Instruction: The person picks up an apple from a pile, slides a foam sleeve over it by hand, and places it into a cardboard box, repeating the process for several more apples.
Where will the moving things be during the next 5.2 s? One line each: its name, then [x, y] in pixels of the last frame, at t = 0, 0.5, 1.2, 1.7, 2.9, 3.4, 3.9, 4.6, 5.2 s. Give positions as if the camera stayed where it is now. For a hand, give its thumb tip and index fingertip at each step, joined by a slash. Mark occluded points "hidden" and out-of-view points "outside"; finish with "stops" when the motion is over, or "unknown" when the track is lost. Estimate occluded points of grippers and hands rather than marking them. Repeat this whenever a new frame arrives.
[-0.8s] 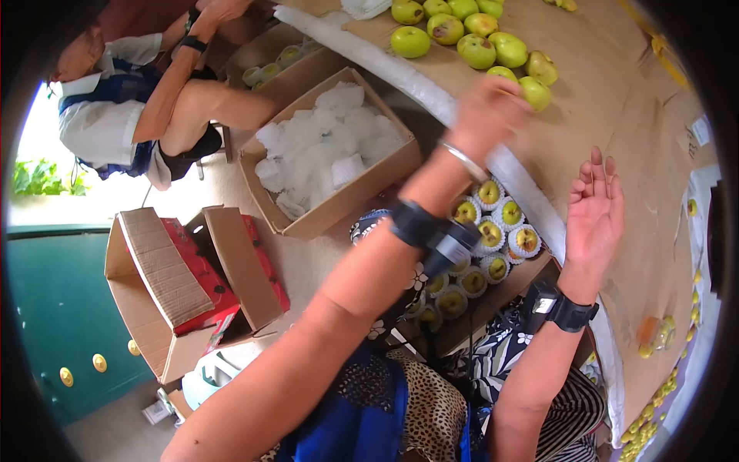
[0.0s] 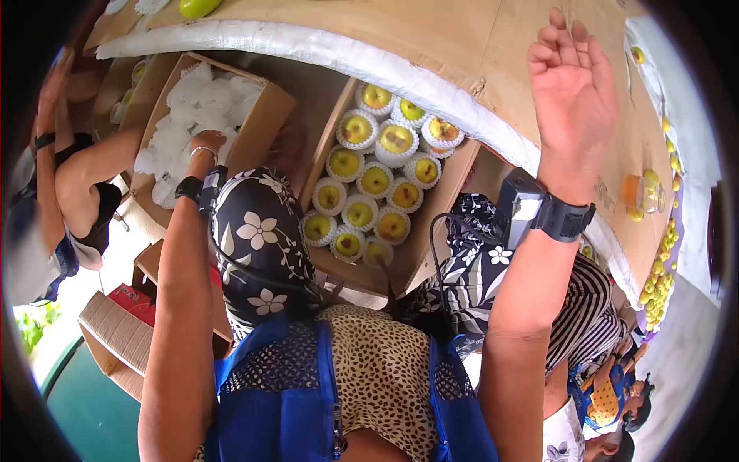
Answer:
white foam net sleeve: hidden [259, 89] [392, 18] outside outside outside outside outside [482, 9]
left hand: [221, 139]/[220, 135] [212, 58]/[223, 48] outside outside outside [440, 27]/outside [398, 4]/[405, 0] outside [391, 20]/outside
right hand: [595, 53]/[574, 33] [474, 9]/outside outside outside outside outside outside outside outside

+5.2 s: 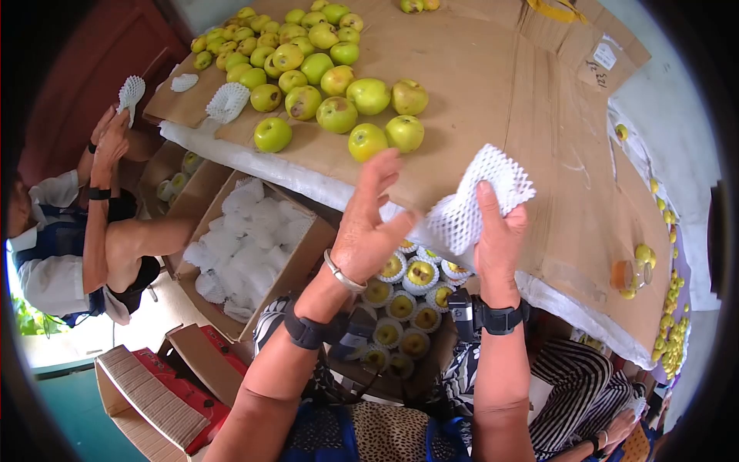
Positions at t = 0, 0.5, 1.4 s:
white foam net sleeve: [479, 199] [356, 154] [205, 155]
left hand: [421, 221]/[409, 160] [379, 192]/[382, 181] [228, 154]/[229, 144]
right hand: [483, 187]/[487, 167] [477, 164]/[445, 149] [320, 130]/[322, 80]

